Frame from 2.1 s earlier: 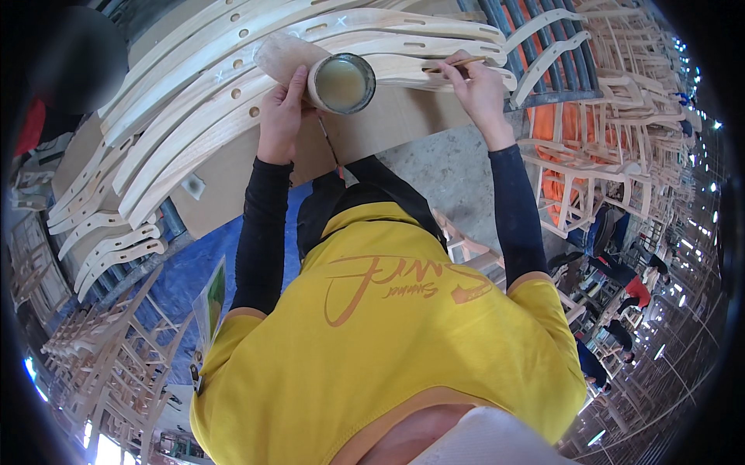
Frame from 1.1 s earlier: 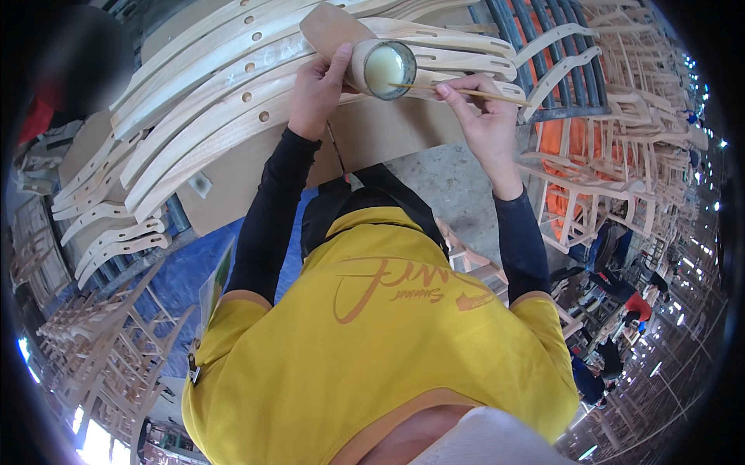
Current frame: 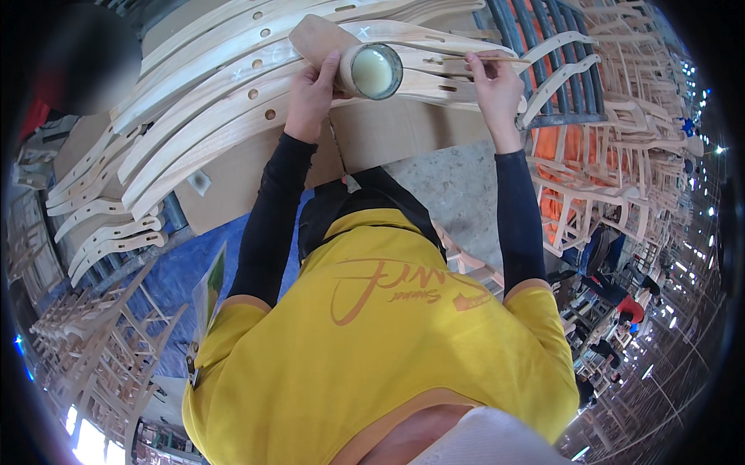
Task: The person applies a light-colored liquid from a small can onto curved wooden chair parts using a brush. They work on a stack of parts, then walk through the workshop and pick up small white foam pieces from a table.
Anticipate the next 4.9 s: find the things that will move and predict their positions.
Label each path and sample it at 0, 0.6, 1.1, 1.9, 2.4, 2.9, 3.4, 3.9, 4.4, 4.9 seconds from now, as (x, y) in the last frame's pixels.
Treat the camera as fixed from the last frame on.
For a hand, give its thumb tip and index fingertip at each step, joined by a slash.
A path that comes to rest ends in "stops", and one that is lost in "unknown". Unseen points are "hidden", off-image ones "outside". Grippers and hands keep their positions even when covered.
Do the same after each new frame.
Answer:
small glue can with brown paper flap: (368, 70) (357, 70) (353, 68) (383, 55) (385, 53) (371, 57) (365, 62) (357, 62) (364, 64) (402, 59)
thin wooden glue brush stick: (483, 58) (465, 47) (468, 51) (463, 73) (454, 62) (491, 35) (473, 28) (472, 23) (464, 24) (494, 81)
left hand: (335, 52)/(348, 64) (322, 55)/(337, 66) (318, 52)/(331, 62) (349, 33)/(358, 51) (352, 34)/(363, 50) (338, 41)/(349, 54) (330, 45)/(341, 57) (321, 46)/(335, 58) (329, 47)/(343, 61) (373, 38)/(378, 53)
right hand: (472, 56)/(476, 59) (448, 50)/(455, 53) (454, 52)/(461, 54) (447, 71)/(448, 68) (465, 60)/(455, 57) (479, 32)/(485, 36) (457, 29)/(464, 32) (458, 26)/(466, 28) (453, 26)/(457, 26) (484, 76)/(482, 74)

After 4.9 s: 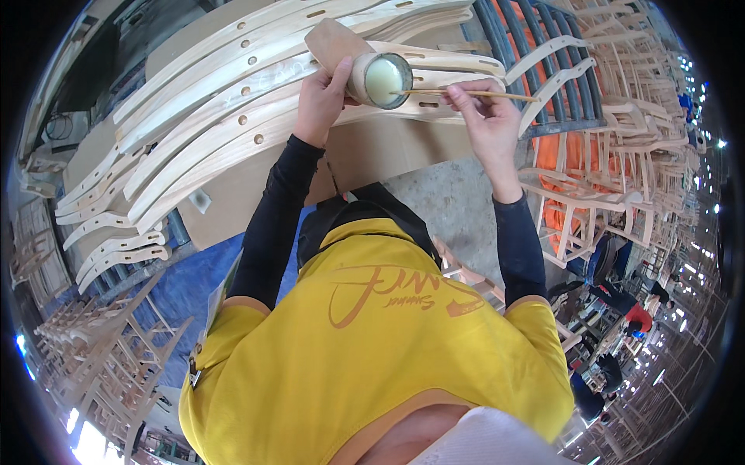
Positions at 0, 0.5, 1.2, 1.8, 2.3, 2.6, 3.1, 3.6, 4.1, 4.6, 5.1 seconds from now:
small glue can with brown paper flap: (378, 79) (411, 85) (407, 99) (405, 101) (399, 99) (399, 98) (408, 98) (416, 99) (430, 98) (433, 97) (416, 98)
thin wooden glue brush stick: (466, 93) (478, 101) (542, 117) (534, 108) (520, 106) (523, 105) (532, 107) (532, 130) (496, 128) (511, 107) (527, 78)
left hand: (348, 61)/(357, 74) (382, 63)/(392, 78) (381, 76)/(389, 92) (377, 79)/(386, 94) stops
right hand: (455, 89)/(454, 87) (490, 101)/(483, 98) (536, 111)/(538, 115) (525, 104)/(529, 108) (515, 103)/(518, 104) (516, 103)/(520, 104) (524, 105)/(526, 104) (525, 124)/(521, 121) (497, 123)/(491, 120) (520, 105)/(512, 104) (514, 76)/(517, 80)

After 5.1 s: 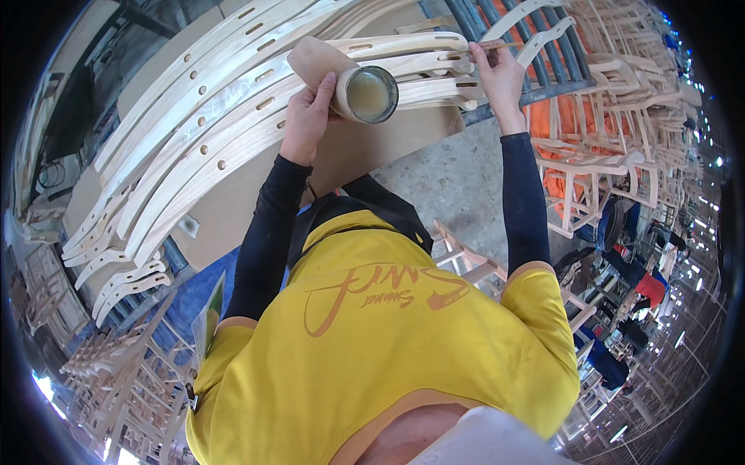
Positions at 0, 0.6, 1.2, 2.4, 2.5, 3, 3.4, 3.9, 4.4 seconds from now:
small glue can with brown paper flap: (364, 93) (356, 90) (351, 90) (346, 91) (348, 92) (359, 77) (363, 78) (364, 80) (354, 91)
thin wooden glue brush stick: (489, 46) (480, 46) (483, 47) (476, 53) (483, 52) (451, 84) (441, 87) (453, 61) (486, 23)
left hand: (330, 75)/(345, 87) (322, 73)/(338, 87) (316, 76)/(331, 85) (310, 75)/(327, 86) (311, 75)/(328, 88) (324, 57)/(339, 70) (325, 59)/(342, 70) (328, 63)/(343, 76) (316, 76)/(334, 88)
right hand: (473, 46)/(479, 50) (466, 48)/(471, 49) (474, 47)/(478, 45) (467, 54)/(472, 54) (471, 53)/(475, 54) (445, 84)/(446, 75) (441, 84)/(436, 80) (469, 59)/(460, 59) (471, 23)/(478, 27)

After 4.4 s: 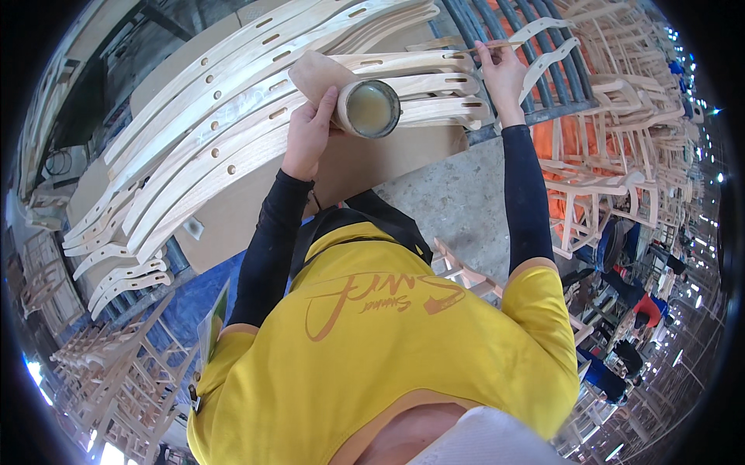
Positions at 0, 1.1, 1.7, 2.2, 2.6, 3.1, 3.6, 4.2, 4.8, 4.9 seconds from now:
small glue can with brown paper flap: (365, 107) (357, 110) (349, 113) (327, 124) (320, 133) (290, 146) (284, 152) (287, 154) stops
thin wooden glue brush stick: (494, 45) (479, 41) (490, 47) (470, 50) (471, 50) (483, 49) (492, 52) (476, 53) (493, 55) (479, 54)
left hand: (330, 89)/(346, 103) (321, 95)/(337, 104) (313, 99)/(330, 111) (291, 112)/(310, 121) (282, 127)/(297, 135) (257, 144)/(277, 148) (248, 154)/(265, 150) (253, 155)/(270, 151) (257, 152)/(276, 150) (258, 152)/(277, 150)
right hand: (479, 45)/(486, 49) (468, 43)/(470, 43) (481, 50)/(486, 51) (465, 51)/(473, 52) (465, 52)/(474, 53) (474, 49)/(479, 53) (485, 51)/(492, 55) (470, 55)/(478, 57) (483, 54)/(492, 58) (474, 53)/(483, 57)

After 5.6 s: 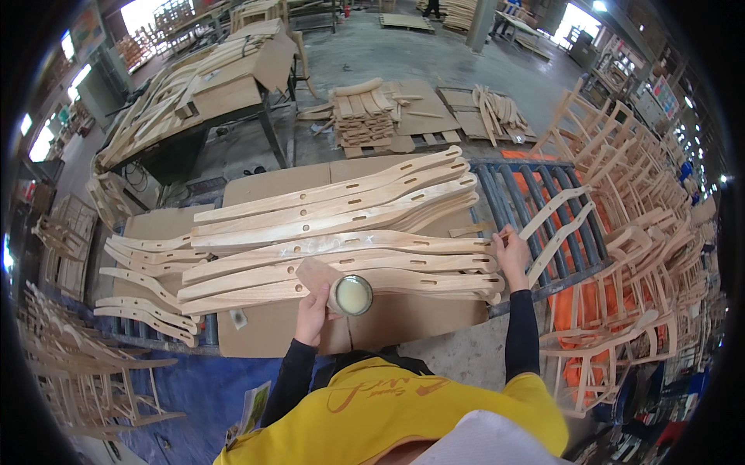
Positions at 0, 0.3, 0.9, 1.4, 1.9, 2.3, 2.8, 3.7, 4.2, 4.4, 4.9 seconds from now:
small glue can with brown paper flap: (349, 294) (351, 295) (351, 295) (333, 304) (340, 304) (342, 298) (333, 297) (336, 293) (352, 286) (351, 291) (364, 306)
thin wooden glue brush stick: (501, 237) (511, 236) (495, 234) (500, 235) (494, 232) (509, 237) (523, 242) (436, 284) (455, 320) (453, 304) (471, 306)
left hand: (324, 285)/(338, 291) (325, 286)/(337, 292) (323, 287)/(335, 300) (310, 296)/(320, 296) (316, 294)/(325, 299) (317, 290)/(330, 295) (309, 290)/(321, 295) (319, 282)/(328, 283) (338, 267)/(347, 274) (334, 274)/(344, 277) (346, 292)/(356, 292)
right hand: (498, 235)/(504, 237) (505, 236)/(511, 238) (492, 236)/(498, 237) (494, 235)/(499, 237) (488, 234)/(493, 235) (507, 237)/(511, 236) (523, 240)/(523, 241) (453, 288)/(444, 287) (465, 323)/(457, 321) (472, 311)/(459, 312) (487, 314)/(475, 312)

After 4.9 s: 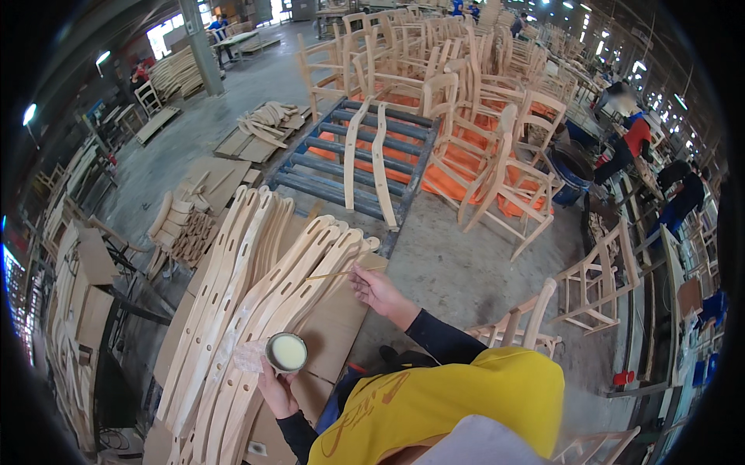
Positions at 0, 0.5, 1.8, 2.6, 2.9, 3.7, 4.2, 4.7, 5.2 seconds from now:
small glue can with brown paper flap: (284, 353) (296, 355) (305, 334) (312, 341) (304, 353) (305, 363) (307, 372) (293, 403) (283, 402)
thin wooden glue brush stick: (342, 273) (342, 273) (367, 268) (355, 273) (335, 282) (329, 283) (325, 292) (226, 336) (222, 332)
left hand: (261, 358)/(270, 351) (271, 360)/(281, 354) (284, 333)/(293, 329) (285, 347)/(300, 344) (280, 360)/(295, 357) (281, 374)/(298, 370) (285, 385)/(300, 378) (277, 423)/(287, 412) (267, 420)/(278, 410)
right hand: (358, 264)/(351, 273) (357, 264)/(351, 272) (378, 260)/(372, 266) (369, 265)/(365, 271) (351, 272)/(349, 278) (345, 272)/(341, 279) (333, 280)/(330, 287) (227, 337)/(225, 337) (220, 332)/(226, 332)

